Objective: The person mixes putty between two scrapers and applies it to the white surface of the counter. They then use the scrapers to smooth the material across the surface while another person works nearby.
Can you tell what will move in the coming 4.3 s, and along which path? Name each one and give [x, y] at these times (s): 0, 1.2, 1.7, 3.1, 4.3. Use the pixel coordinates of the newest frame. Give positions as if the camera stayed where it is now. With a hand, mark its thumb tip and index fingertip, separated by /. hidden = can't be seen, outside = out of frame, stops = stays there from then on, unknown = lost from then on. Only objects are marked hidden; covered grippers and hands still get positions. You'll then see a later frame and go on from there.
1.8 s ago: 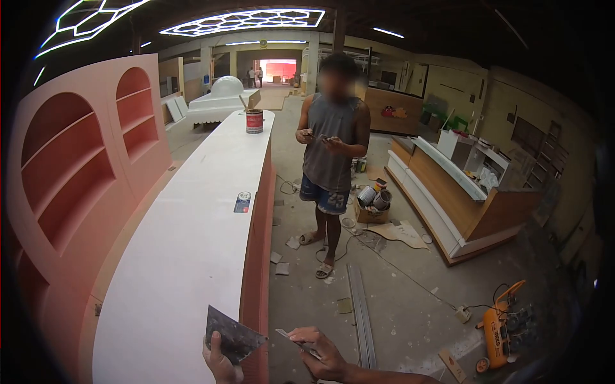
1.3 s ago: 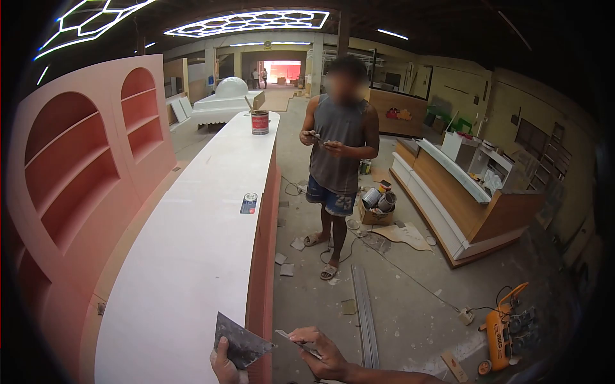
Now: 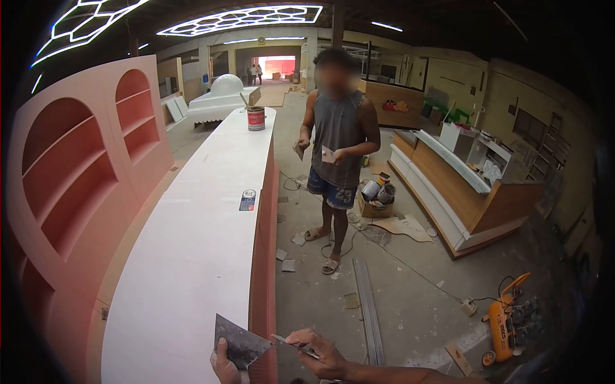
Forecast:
wide tapered metal scraper: [239, 343] [237, 346] [213, 360] [254, 211] [245, 206]
small rectangular putty scraper: [293, 346] [298, 351] [274, 357] [308, 189] [298, 196]
left hand: [220, 339]/[228, 334] [218, 344]/[227, 339] [193, 359]/[201, 349] [244, 203]/[243, 209] [234, 202]/[239, 203]
right hand: [297, 353]/[290, 340] [302, 357]/[294, 345] [283, 359]/[270, 353] [309, 194]/[306, 186] [300, 200]/[295, 193]

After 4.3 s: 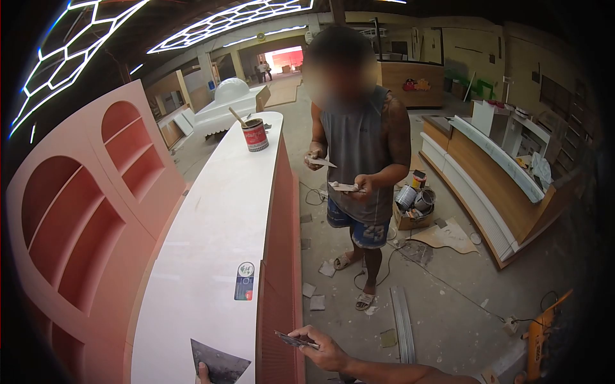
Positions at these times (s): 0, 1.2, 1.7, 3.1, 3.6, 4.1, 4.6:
wide tapered metal scraper: [218, 365] [218, 367] [210, 369] [221, 291] [222, 291] [222, 293] [225, 296]
small rectangular putty scraper: [296, 341] [293, 343] [280, 348] [283, 275] [276, 267] [280, 271] [283, 274]
left hand: [200, 365]/[210, 359] [200, 366]/[208, 359] [193, 369]/[201, 362] [209, 288]/[215, 293] [209, 288]/[215, 295] [211, 290]/[216, 294] [212, 293]/[216, 296]
right hand: [300, 346]/[291, 335] [297, 349]/[288, 338] [287, 356]/[274, 344] [286, 278]/[282, 274] [279, 270]/[275, 265] [283, 274]/[277, 269] [285, 278]/[280, 272]

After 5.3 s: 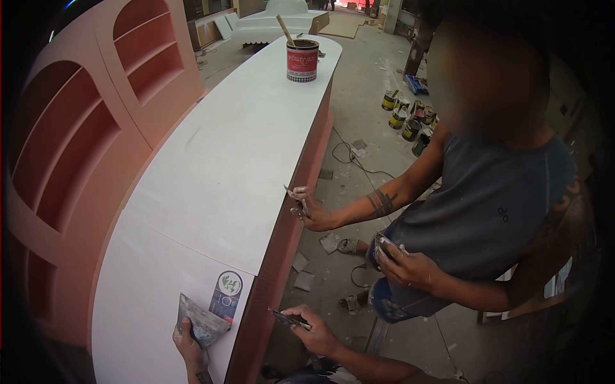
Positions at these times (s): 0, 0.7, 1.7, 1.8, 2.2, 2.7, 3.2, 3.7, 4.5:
wide tapered metal scraper: [201, 323] [198, 332] [183, 375] [185, 377] [184, 380] [178, 378] [175, 383] outside outside
small rectangular putty scraper: [289, 319] [287, 327] outside outside outside outside outside outside outside
left hand: [184, 318]/[188, 311] [180, 330]/[187, 320] [166, 374]/[174, 363] [167, 375]/[175, 365] [165, 378]/[173, 368] [157, 376]/[167, 366] [156, 379]/[172, 377] [154, 382]/[171, 376] outside
right hand: [293, 326]/[285, 313] [295, 335]/[282, 321] outside outside outside outside outside/[234, 383] outside outside

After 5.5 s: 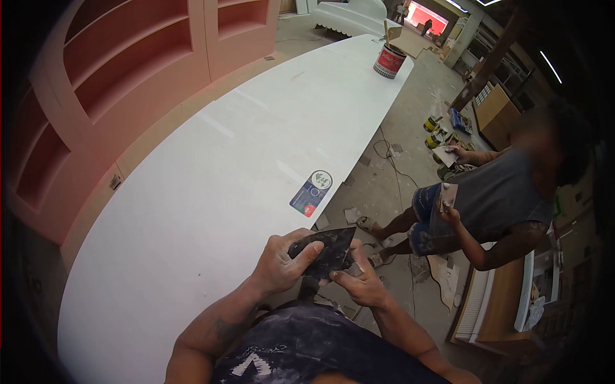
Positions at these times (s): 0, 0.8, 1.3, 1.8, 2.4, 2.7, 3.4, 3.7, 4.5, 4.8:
wide tapered metal scraper: [325, 252] [279, 240] [292, 237] [301, 254] [307, 268] [324, 286] [307, 255] [310, 245] [323, 259] [318, 263]
small rectangular putty scraper: [346, 263] [343, 261] [342, 276] [335, 277] [338, 282] [347, 294] [353, 279] [360, 272] [359, 266] [354, 259]
left hand: [320, 244]/[319, 243] [260, 226]/[271, 228] [281, 222]/[290, 226] [296, 244]/[297, 246] [306, 258]/[303, 261] [320, 279]/[316, 276] [292, 242]/[298, 244] [296, 238]/[304, 240] [336, 271]/[327, 278] [321, 272]/[314, 275]
right hand: [332, 272]/[334, 243] [355, 243]/[348, 231] [333, 265]/[318, 270] [327, 265]/[321, 270] [330, 263]/[314, 262] [329, 260]/[314, 262] [359, 263]/[350, 259] [367, 273]/[371, 258] [364, 263]/[360, 249] [360, 257]/[354, 245]

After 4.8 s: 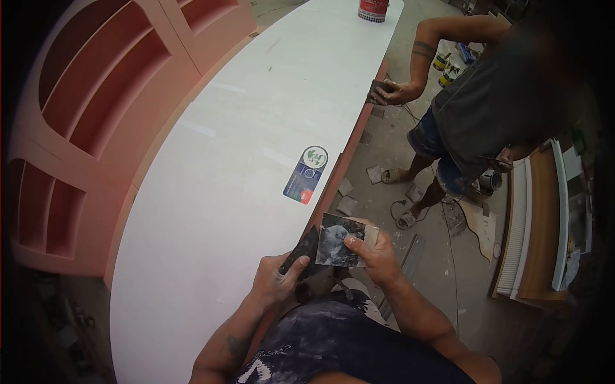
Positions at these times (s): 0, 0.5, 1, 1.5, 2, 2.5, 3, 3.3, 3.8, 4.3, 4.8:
wide tapered metal scraper: [304, 250] [348, 259] [364, 297] [362, 301] [379, 334] [343, 350] [362, 371] outside outside outside outside
small rectangular putty scraper: [342, 241] [366, 247] [380, 294] [379, 313] [405, 314] [401, 339] [414, 372] [412, 364] stops
left hand: [306, 260]/[303, 262] [337, 272]/[346, 251] [349, 310]/[359, 293] [357, 309]/[359, 295] [381, 333]/[374, 327] [334, 350]/[346, 347] [357, 366]/[362, 363] outside outside outside outside
right hand: [347, 239]/[342, 223] [366, 247]/[364, 236] [379, 297]/[380, 283] [382, 312]/[377, 306] [408, 318]/[405, 306] [403, 343]/[400, 333] [412, 372]/[417, 368] [422, 359]/[423, 347] [409, 353]/[394, 358] [402, 352]/[384, 356] [398, 359]/[388, 369]

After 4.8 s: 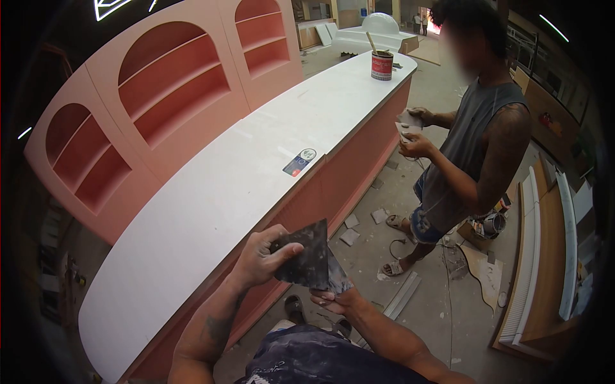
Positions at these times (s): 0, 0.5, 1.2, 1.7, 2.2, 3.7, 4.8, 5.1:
wide tapered metal scraper: [306, 256] [294, 261] [299, 286] [301, 293] [222, 278] [171, 240] [170, 243] [170, 247]
small rectangular putty scraper: [337, 274] [349, 269] [334, 273] [335, 278] [330, 274] [217, 227] [211, 197] [205, 187]
left hand: [303, 246]/[288, 251] [287, 250]/[285, 253] [296, 279]/[290, 281] [297, 288]/[292, 287] [211, 273]/[209, 281] [160, 234]/[166, 242] [162, 242]/[167, 241] [163, 246]/[166, 245]
right hand: [323, 264]/[311, 267] [357, 263]/[366, 253] [335, 275]/[333, 264] [340, 277]/[340, 273] [332, 272]/[329, 270] [217, 221]/[220, 225] [214, 198]/[214, 196] [207, 186]/[205, 186]

